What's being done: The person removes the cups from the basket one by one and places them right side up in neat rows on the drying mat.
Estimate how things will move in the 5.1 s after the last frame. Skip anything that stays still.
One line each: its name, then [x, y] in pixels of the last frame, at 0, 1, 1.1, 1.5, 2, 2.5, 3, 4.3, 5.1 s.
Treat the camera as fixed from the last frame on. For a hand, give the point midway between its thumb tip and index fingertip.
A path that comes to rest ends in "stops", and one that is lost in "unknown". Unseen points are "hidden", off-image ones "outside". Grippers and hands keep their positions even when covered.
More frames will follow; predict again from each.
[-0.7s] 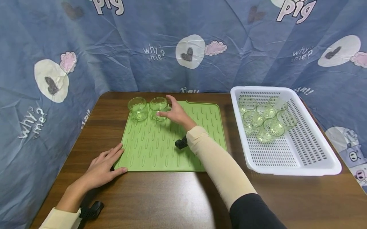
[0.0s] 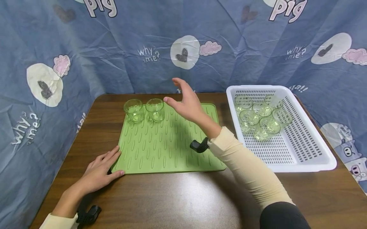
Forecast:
right hand: [164, 88] [279, 98] [283, 98] [285, 101] [277, 110] [274, 124] [267, 126] [259, 131] [266, 125]

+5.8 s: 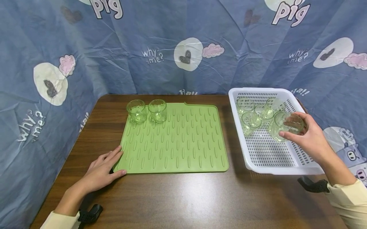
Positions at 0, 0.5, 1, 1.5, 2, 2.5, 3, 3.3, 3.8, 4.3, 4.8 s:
clear green glass cup: [288, 127] [283, 119] [261, 109] [232, 101] [201, 99] [191, 98] [183, 103] [181, 109] [180, 110] stops
right hand: [279, 123] [274, 115] [251, 105] [223, 98] [194, 95] [184, 94] [177, 99] [175, 103] [173, 105] stops

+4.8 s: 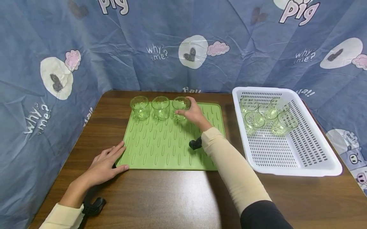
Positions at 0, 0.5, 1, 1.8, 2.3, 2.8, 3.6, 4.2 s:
right hand: [175, 104] [175, 104] [176, 104] [176, 104] [176, 104] [176, 105] [200, 95] [279, 90]

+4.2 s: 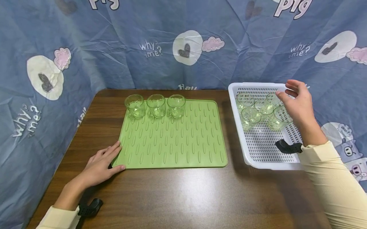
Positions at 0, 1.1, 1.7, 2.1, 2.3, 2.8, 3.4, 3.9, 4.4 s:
clear green glass cup: [280, 118] [280, 118] [279, 120] [278, 120] [278, 120] [284, 115] [290, 107] [290, 101] [288, 97]
right hand: [275, 85] [278, 106] [273, 116] [272, 116] [273, 116] [277, 110] [283, 100] [284, 96] [282, 90]

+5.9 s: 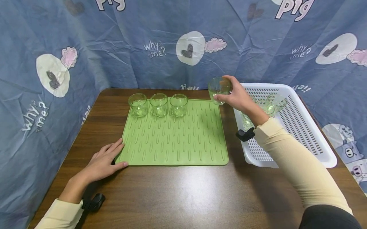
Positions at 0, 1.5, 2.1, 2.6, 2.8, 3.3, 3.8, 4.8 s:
clear green glass cup: [220, 90] [199, 103] [198, 104] stops
right hand: [213, 87] [193, 97] [193, 99] [193, 100] [193, 100] [192, 100] [193, 101] [201, 77]

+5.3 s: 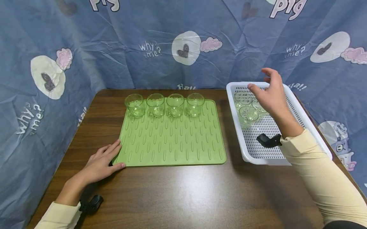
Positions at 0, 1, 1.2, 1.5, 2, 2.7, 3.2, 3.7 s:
clear green glass cup: [248, 116] [248, 116] [248, 116] [248, 116] [248, 116] [247, 118] [248, 114] [255, 100]
right hand: [250, 76] [279, 93] [271, 97] [251, 112] [241, 116] [238, 116] [239, 113] [246, 97]

